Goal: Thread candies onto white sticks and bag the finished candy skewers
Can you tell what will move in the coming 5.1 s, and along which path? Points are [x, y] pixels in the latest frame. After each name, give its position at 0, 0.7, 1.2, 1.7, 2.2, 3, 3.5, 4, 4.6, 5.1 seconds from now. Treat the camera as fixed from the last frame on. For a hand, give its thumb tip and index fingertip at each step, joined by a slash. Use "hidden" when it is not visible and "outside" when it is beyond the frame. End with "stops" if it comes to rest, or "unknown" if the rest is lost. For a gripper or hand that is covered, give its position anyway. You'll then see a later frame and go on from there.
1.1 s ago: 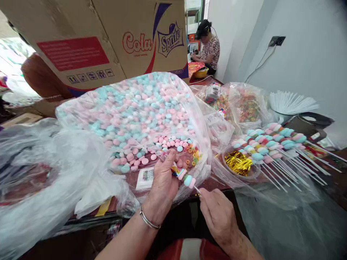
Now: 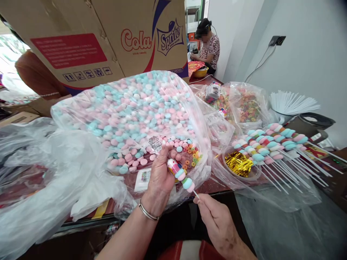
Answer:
pastel candy skewer: [182, 176] [186, 169] [186, 176] [186, 165] [182, 163] hidden hidden [199, 182] [193, 192] [199, 193]
clear printed candy wrapper: [167, 159] [180, 157] [180, 166] [181, 154] [176, 153] hidden hidden [198, 183] [191, 199] [197, 200]
left hand: [166, 144]/[171, 148] [180, 154]/[186, 157] [189, 157]/[190, 157] [196, 161]/[201, 167] [197, 164]/[201, 179] [196, 201]/[203, 192] [192, 199]/[198, 200] [199, 184]/[200, 193] [201, 177]/[197, 185] [206, 179]/[202, 187]
right hand: [200, 203]/[194, 207] [199, 195]/[194, 206] [196, 188]/[193, 199] [197, 188]/[193, 199] [207, 181]/[201, 182] [195, 189]/[193, 192] [207, 205]/[209, 214] [234, 156]/[232, 165] [235, 149]/[233, 153] [244, 145]/[241, 147]

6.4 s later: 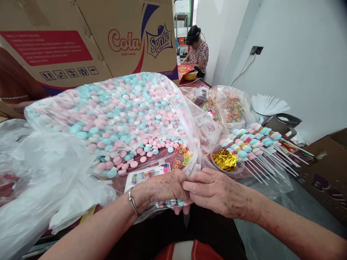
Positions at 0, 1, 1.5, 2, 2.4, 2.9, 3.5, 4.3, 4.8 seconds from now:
pastel candy skewer: [177, 203] [167, 214] [118, 215] hidden hidden hidden hidden hidden hidden
clear printed candy wrapper: [169, 204] [164, 225] [119, 211] hidden hidden hidden hidden hidden hidden
clear printed candy wrapper: hidden hidden [148, 179] [148, 179] [155, 176] [161, 175] [179, 184] [186, 181] [177, 181]
left hand: [188, 203]/[191, 210] [139, 170]/[172, 181] [125, 223]/[130, 202] unknown
right hand: [195, 201]/[192, 200] [183, 178]/[181, 187] [153, 225]/[150, 236] [159, 230]/[155, 240] [166, 226]/[165, 239] [174, 176]/[175, 167] [187, 181]/[183, 185] [214, 166]/[210, 164] [265, 151]/[262, 154]

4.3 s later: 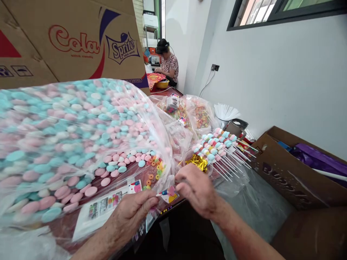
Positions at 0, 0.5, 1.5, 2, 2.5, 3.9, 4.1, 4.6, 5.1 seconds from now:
clear printed candy wrapper: [157, 202] [146, 206] [134, 222] [139, 242] outside outside outside outside [152, 258]
pastel candy skewer: hidden hidden [176, 193] [171, 205] [173, 222] [172, 238] [169, 246] [164, 246] [160, 246]
left hand: [157, 201]/[158, 207] [150, 197]/[149, 211] [148, 205]/[144, 219] [160, 227]/[158, 226] [169, 241]/[169, 233] outside/[169, 241] outside outside outside/[164, 253]
right hand: [183, 180]/[181, 178] [228, 155]/[227, 157] [206, 183]/[197, 183] [195, 187]/[196, 195] [196, 196]/[202, 204] [195, 208]/[200, 218] [193, 211]/[198, 221] [187, 214]/[193, 222] [181, 222]/[187, 231]

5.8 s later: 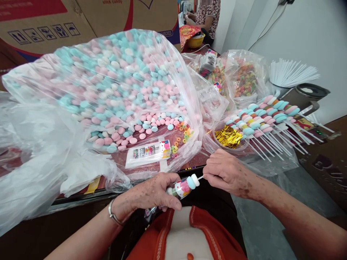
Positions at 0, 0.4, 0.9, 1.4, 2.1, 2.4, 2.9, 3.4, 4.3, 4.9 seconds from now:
clear printed candy wrapper: [168, 197] [170, 197] [176, 190] [174, 196] [181, 183] [180, 191] [181, 184] [173, 195] [174, 188] [174, 183]
pastel candy skewer: [181, 189] [182, 187] [182, 186] [180, 191] [184, 180] [181, 189] [182, 181] [176, 191] [176, 184] [176, 179]
left hand: [185, 211]/[181, 196] [192, 203]/[188, 186] [195, 204]/[188, 185] [190, 211]/[183, 196] [197, 186]/[192, 187] [190, 170]/[189, 190] [188, 163]/[189, 171] [187, 174]/[193, 183] [190, 179]/[193, 183] [187, 165]/[186, 175]
right hand: [204, 176]/[209, 181] [203, 175]/[208, 183] [200, 173]/[204, 179] [197, 179]/[202, 183] [197, 168]/[197, 167] [198, 166]/[198, 172] [189, 166]/[190, 169] [192, 174]/[187, 178] [195, 176]/[202, 182] [230, 129]/[226, 130]

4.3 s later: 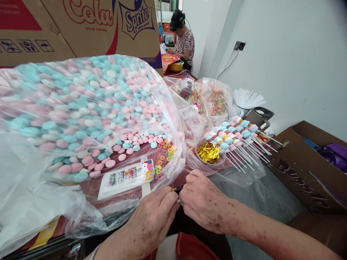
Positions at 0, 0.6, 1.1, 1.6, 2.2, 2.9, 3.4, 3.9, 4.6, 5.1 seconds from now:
clear printed candy wrapper: [158, 219] [159, 213] [160, 213] [169, 205] [165, 206] [149, 217] [146, 228] [140, 248] hidden hidden
pastel candy skewer: [161, 214] [161, 208] [162, 207] [171, 200] [166, 201] [155, 212] [150, 221] [141, 238] hidden hidden
gold twist tie: hidden hidden hidden [201, 144] [170, 174] hidden hidden hidden hidden hidden
left hand: [176, 205]/[179, 209] [172, 189]/[172, 201] [172, 188]/[170, 199] [179, 182]/[180, 191] [175, 178]/[173, 181] [173, 197]/[177, 198] [166, 183]/[172, 185] [91, 180]/[139, 200] unknown
right hand: [181, 200]/[188, 206] [211, 146]/[208, 147] [207, 146]/[204, 147] [203, 143]/[200, 144] [179, 180]/[179, 187] [173, 198]/[170, 197] [177, 179]/[175, 184] [159, 186]/[157, 197] [143, 226]/[141, 235] [144, 237]/[141, 249]

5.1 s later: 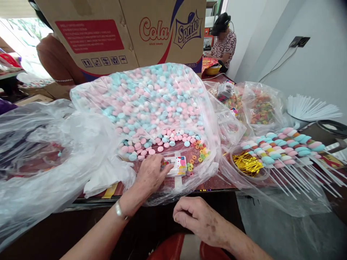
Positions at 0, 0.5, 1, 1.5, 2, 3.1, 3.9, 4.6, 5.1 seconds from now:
clear printed candy wrapper: [171, 166] [174, 163] [191, 170] [226, 167] [215, 171] [198, 174] [204, 181] [201, 190] [199, 210]
pastel candy skewer: hidden hidden hidden hidden hidden [223, 174] [215, 182] [210, 184] [209, 201]
left hand: [171, 165]/[165, 166] [172, 160]/[170, 166] [191, 174]/[192, 170] [199, 174]/[196, 178] [195, 174]/[195, 179] [193, 171]/[189, 180] [197, 181]/[191, 187] [207, 201]/[199, 195] [223, 225]/[213, 207]
right hand: [178, 217]/[176, 226] [189, 188]/[185, 188] [200, 174]/[195, 176] [210, 169]/[210, 178] [282, 161]/[284, 163] [261, 181]/[249, 174] [249, 182]/[240, 182] [242, 183]/[237, 190] [237, 196]/[241, 207]

